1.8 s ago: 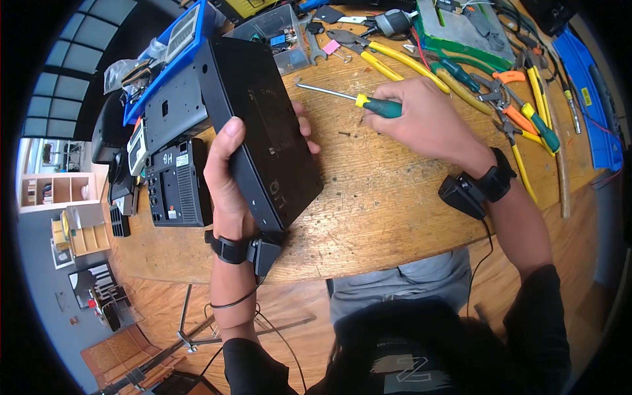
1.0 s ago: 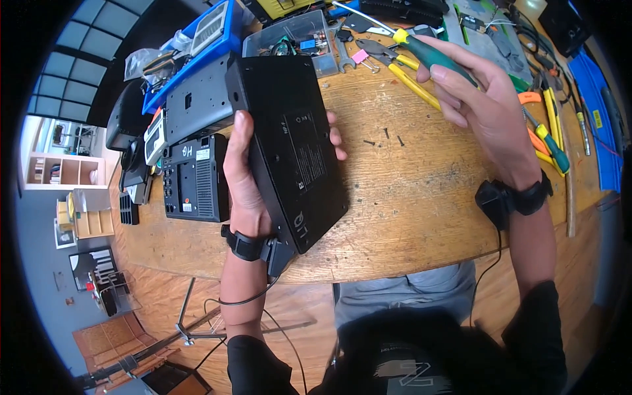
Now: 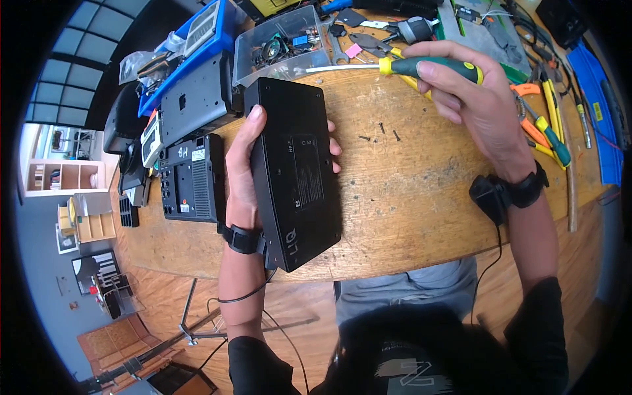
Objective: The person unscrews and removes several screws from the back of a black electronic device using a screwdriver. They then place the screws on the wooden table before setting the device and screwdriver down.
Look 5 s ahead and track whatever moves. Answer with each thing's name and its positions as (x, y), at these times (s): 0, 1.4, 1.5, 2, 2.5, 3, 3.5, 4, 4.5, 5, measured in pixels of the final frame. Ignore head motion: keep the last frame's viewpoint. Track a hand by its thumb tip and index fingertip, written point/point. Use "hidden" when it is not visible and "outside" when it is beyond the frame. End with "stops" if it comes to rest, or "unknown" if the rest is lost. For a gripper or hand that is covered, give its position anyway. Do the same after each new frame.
green and yellow screwdriver: (395, 66) (402, 85) (402, 85) (403, 85) (401, 86) (401, 88) (400, 88) (402, 87) (400, 81) (401, 82)
left hand: (246, 102)/(319, 104) (260, 103)/(330, 117) (260, 103)/(331, 118) (260, 103)/(333, 121) (268, 106)/(330, 120) (265, 103)/(332, 122) (264, 102)/(331, 120) (268, 104)/(330, 117) (264, 101)/(332, 119) (269, 103)/(330, 118)
right hand: (421, 66)/(404, 56) (418, 67)/(416, 79) (418, 67)/(416, 81) (422, 63)/(410, 73) (418, 67)/(407, 74) (405, 79)/(413, 63) (417, 80)/(420, 65) (415, 68)/(422, 61) (414, 56)/(421, 60) (421, 59)/(423, 63)

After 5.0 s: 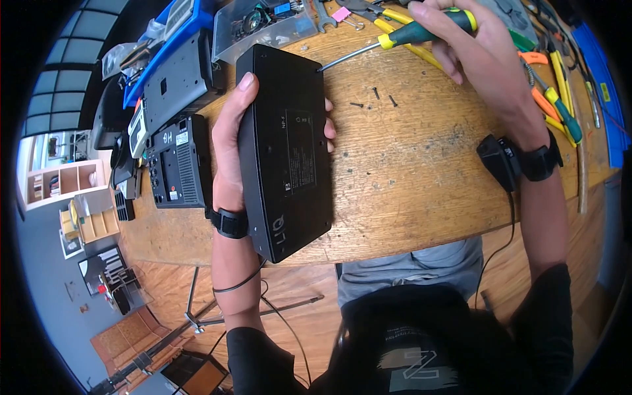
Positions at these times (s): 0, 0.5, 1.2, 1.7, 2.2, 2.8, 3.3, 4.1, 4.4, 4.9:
green and yellow screwdriver: (396, 38) (400, 43) (400, 44) (399, 37) (399, 39) (397, 47) (469, 58) (352, 50) (350, 49) (381, 50)
left hand: (242, 72)/(317, 84) (239, 70)/(320, 84) (238, 70)/(320, 85) (239, 69)/(319, 84) (242, 71)/(319, 82) (251, 72)/(311, 90) (250, 74)/(309, 91) (247, 77)/(310, 94) stops
right hand: (418, 11)/(421, 17) (418, 12)/(423, 17) (418, 14)/(424, 23) (414, 12)/(419, 18) (417, 17)/outside (417, 21)/(414, 16) outside/(433, 11) (330, 70)/(335, 63) (331, 70)/(338, 64) (360, 67)/(379, 66)

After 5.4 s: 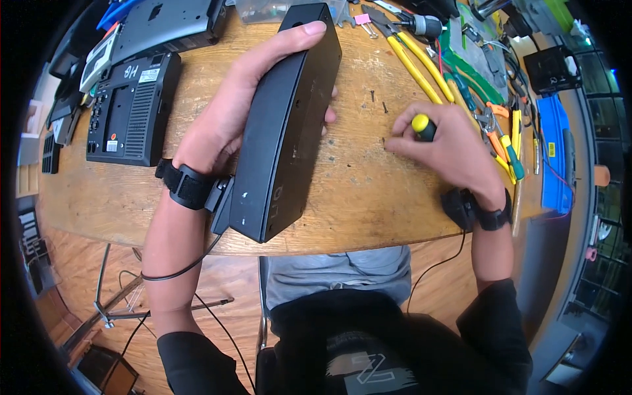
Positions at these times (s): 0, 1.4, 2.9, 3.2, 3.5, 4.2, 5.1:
black rectangular electronic device: (285, 120) (266, 117) (296, 122) stops
green and yellow screwdriver: (424, 127) (457, 91) (440, 58) (443, 63) (454, 56) (443, 62) (453, 55)
small black screw: (384, 142) (376, 97) stops
left hand: (316, 24)/(334, 71) (310, 24)/(317, 68) (322, 39)/(344, 75) (332, 46)/(344, 78) stops
right hand: (391, 142)/(398, 134) (487, 43)/(465, 65) (481, 55)/(463, 53) (483, 57)/(472, 62) (490, 60)/(498, 38) (494, 65)/(487, 48) (508, 61)/(490, 46)

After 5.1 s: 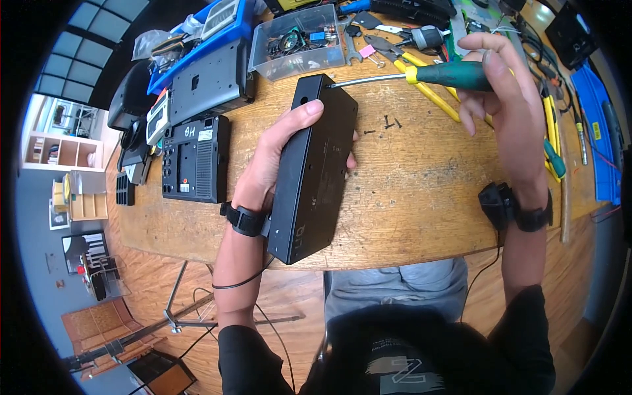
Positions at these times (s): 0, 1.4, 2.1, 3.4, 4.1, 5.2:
green and yellow screwdriver: (420, 74) (434, 48) (374, 44) (359, 58) (365, 55) (358, 64)
right hand: (471, 58)/(460, 45) (499, 53)/(472, 53) (350, 80)/(368, 84) (343, 93)/(353, 91) (344, 92)/(352, 92) (340, 94)/(347, 86)

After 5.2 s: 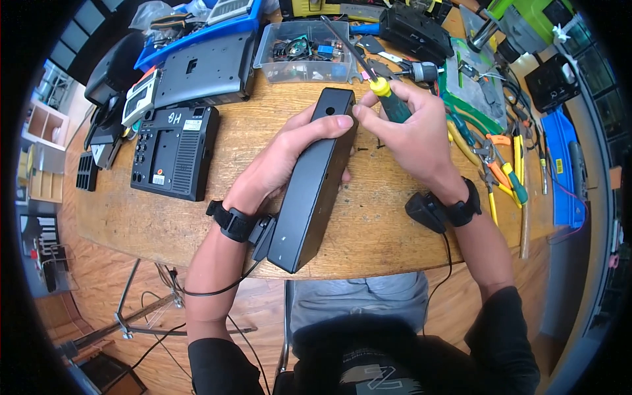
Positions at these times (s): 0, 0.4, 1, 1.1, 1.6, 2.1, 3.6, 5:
black rectangular electronic device: (312, 180) (312, 179) (308, 165) (310, 164) (313, 162) (312, 163) (300, 145) (301, 147)
green and yellow screwdriver: (380, 87) (400, 102) (390, 124) (392, 121) (392, 124) (407, 142) (359, 185) (358, 187)
small black screw: (354, 107) (378, 119) (384, 150) (402, 160) (402, 160) (402, 160) hidden hidden
left hand: (343, 117)/(350, 123) (340, 115)/(344, 128) (312, 91)/(341, 118) (313, 91)/(342, 118) (311, 89)/(345, 119) (308, 87)/(341, 115) (278, 78)/(313, 91) (272, 80)/(313, 94)
right hand: (359, 110)/(362, 104) (387, 122)/(388, 116) (390, 138)/(394, 135) (392, 136)/(396, 134) (397, 137)/(401, 132) (409, 166)/(424, 156) (365, 194)/(370, 182) (368, 192)/(376, 184)

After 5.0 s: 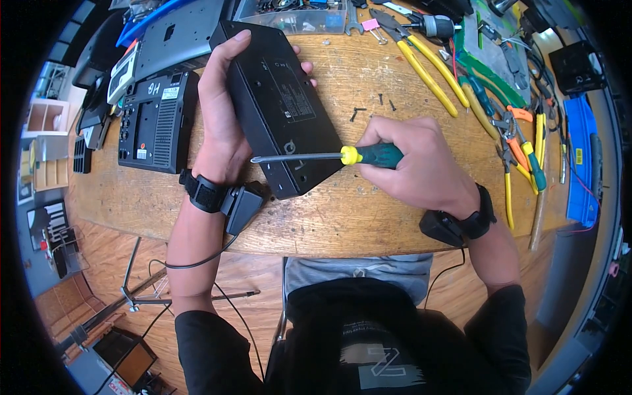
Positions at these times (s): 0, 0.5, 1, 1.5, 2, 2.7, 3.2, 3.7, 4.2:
black rectangular electronic device: (279, 109) (279, 108) (244, 106) (230, 115) (231, 119) stops
green and yellow screwdriver: (349, 155) (350, 153) (353, 122) (353, 146) (343, 176) (336, 173) (338, 174) (336, 176) (339, 164)
small black screw: hidden hidden (291, 164) (274, 172) (275, 172) (280, 169) stops
left hand: (239, 33)/(295, 45) (239, 33)/(296, 45) (221, 32)/(272, 44) (209, 35)/(269, 39) (206, 35)/(267, 41) (207, 34)/(268, 41) stops
right hand: (361, 161)/(371, 153) (357, 163)/(360, 151) (360, 144)/(363, 118) (376, 160)/(376, 129) (370, 184)/(370, 161) (361, 179)/(362, 158) (368, 186)/(364, 161) (361, 182)/(361, 161) (358, 172)/(363, 140)

